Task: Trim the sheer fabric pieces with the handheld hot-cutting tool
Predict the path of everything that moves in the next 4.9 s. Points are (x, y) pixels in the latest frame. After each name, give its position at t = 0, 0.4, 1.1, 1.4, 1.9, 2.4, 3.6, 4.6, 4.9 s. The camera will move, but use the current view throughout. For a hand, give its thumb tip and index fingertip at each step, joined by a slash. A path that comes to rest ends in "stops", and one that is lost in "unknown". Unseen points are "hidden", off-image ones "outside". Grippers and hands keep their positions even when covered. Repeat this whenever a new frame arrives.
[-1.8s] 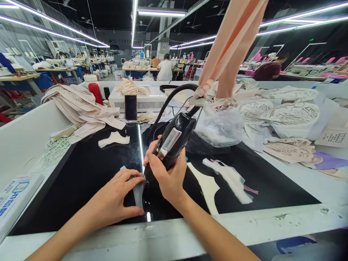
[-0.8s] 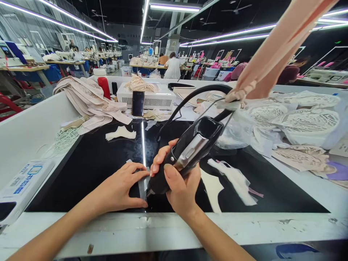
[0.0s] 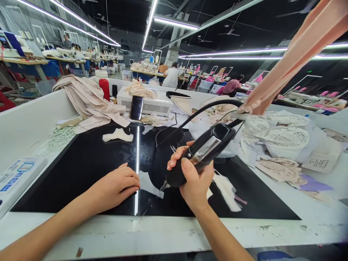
black handheld hot-cutting tool: (200, 152) (194, 150) (185, 158) (187, 158) (191, 158) (191, 161) (208, 159) (219, 163) (220, 162)
sheer curved fabric piece: (146, 183) (145, 191) (141, 195) (142, 195) (143, 195) (139, 199) (146, 196) (149, 193) (146, 194)
left hand: (137, 187)/(141, 192) (140, 195)/(146, 192) (138, 203)/(148, 192) (138, 203)/(148, 192) (136, 200)/(147, 195) (132, 210)/(145, 200) (139, 215)/(150, 200) (138, 211)/(153, 202) (138, 190)/(147, 181)
right hand: (179, 154)/(188, 146) (171, 152)/(182, 143) (162, 164)/(170, 153) (164, 165)/(173, 154) (168, 163)/(175, 153) (163, 167)/(173, 155) (180, 162)/(191, 152) (189, 162)/(201, 156) (188, 160)/(200, 155)

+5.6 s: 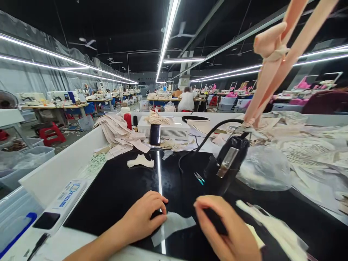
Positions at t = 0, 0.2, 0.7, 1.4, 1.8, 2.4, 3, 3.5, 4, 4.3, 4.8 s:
sheer curved fabric piece: (173, 225) (167, 217) (150, 185) (142, 160) (141, 161) (145, 162) (140, 164) hidden hidden hidden hidden
sheer curved fabric piece: hidden hidden hidden hidden hidden hidden (241, 235) (241, 235) (241, 235) (243, 236) (251, 208)
left hand: (165, 219)/(166, 220) (163, 210)/(165, 211) (150, 182)/(150, 177) (141, 159)/(139, 155) (139, 163)/(138, 158) (143, 163)/(144, 166) (210, 243)/(215, 249) (215, 242)/(222, 243) (223, 260)/(231, 248) outside/(233, 251) outside/(235, 253)
right hand: (199, 206)/(196, 199) (175, 205)/(169, 194) (159, 180)/(158, 185) (145, 159)/(147, 156) (145, 161)/(145, 161) (154, 233)/(153, 237) (242, 247)/(231, 242) (242, 242)/(232, 247) (241, 237)/(239, 251) (244, 234)/(243, 249) (248, 184)/(239, 191)

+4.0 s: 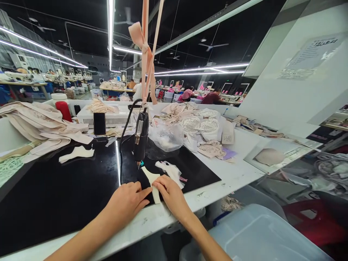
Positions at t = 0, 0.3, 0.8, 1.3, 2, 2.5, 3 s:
sheer curved fabric piece: (153, 180) (153, 179) (156, 160) (148, 178) (103, 204) (90, 204) (88, 202)
left hand: (145, 199)/(151, 190) (147, 200)/(152, 191) (148, 200)/(152, 192) (141, 187)/(147, 192) (105, 189)/(104, 194) (89, 190)/(84, 198) (87, 188)/(83, 194)
right hand: (155, 181)/(154, 190) (156, 178)/(155, 187) (157, 146)/(155, 152) (164, 156)/(154, 164) (118, 194)/(118, 191) (110, 201)/(111, 204) (107, 205)/(107, 208)

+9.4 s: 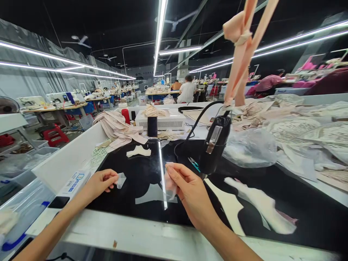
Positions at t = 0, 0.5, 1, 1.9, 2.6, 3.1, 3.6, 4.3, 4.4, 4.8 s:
sheer mesh fabric piece: (170, 185) (153, 199) (153, 201) (156, 194) (157, 197) (163, 212) (167, 206) (163, 205) (162, 206) (159, 203)
left hand: (121, 177)/(118, 181) (142, 196)/(144, 192) (151, 192)/(146, 199) (150, 187)/(147, 191) (149, 189)/(145, 193) (160, 208)/(161, 212) (173, 209)/(166, 208) (165, 197)/(161, 209) (166, 196)/(161, 208) (161, 195)/(159, 198)
right hand: (168, 165)/(164, 167) (147, 186)/(145, 190) (154, 191)/(151, 191) (173, 196)/(174, 199) (172, 199)/(174, 203) (165, 212)/(160, 207) (168, 199)/(165, 205) (179, 199)/(170, 188) (171, 203)/(162, 193) (164, 197)/(163, 204)

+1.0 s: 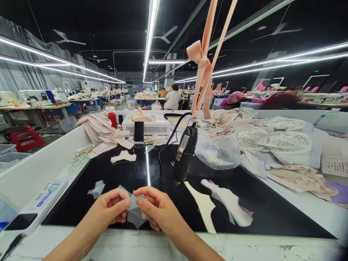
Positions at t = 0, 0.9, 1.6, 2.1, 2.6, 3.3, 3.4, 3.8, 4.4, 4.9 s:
sheer mesh fabric piece: (134, 207) (138, 199) (138, 202) (144, 218) (148, 210) (144, 210) (143, 211) (141, 208) (139, 201) (138, 203)
left hand: (132, 198)/(127, 205) (132, 193)/(129, 196) (130, 195)/(127, 198) (141, 214)/(142, 218) (153, 213)/(147, 213) (146, 201)/(142, 214) (147, 200)/(142, 213) (143, 200)/(141, 203) (131, 198)/(129, 206) (131, 200)/(128, 211)
right hand: (135, 196)/(133, 196) (154, 200)/(155, 203) (153, 203)/(155, 207) (146, 217)/(141, 213) (148, 204)/(146, 209) (159, 202)/(152, 192) (151, 207)/(144, 198) (146, 202)/(144, 209) (146, 196)/(143, 198) (145, 197)/(143, 202)

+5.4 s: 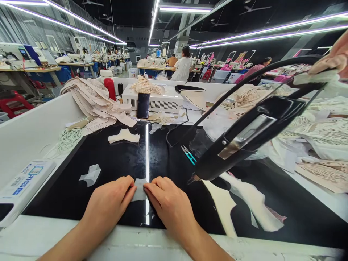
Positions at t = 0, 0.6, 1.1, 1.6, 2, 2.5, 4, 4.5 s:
black handheld hot-cutting tool: (246, 136) (246, 136) (246, 136) (246, 136) (226, 138) (185, 143) (169, 141) (181, 145)
sheer mesh fabric piece: (140, 190) (144, 188) (143, 188) (152, 198) (152, 198) stops
left hand: (131, 186)/(128, 194) (142, 194)/(147, 192) (143, 195)/(146, 190) (153, 208)/(149, 199) (158, 209)/(149, 198) (153, 211)/(149, 198) (153, 211)/(149, 199) (153, 214)/(151, 196)

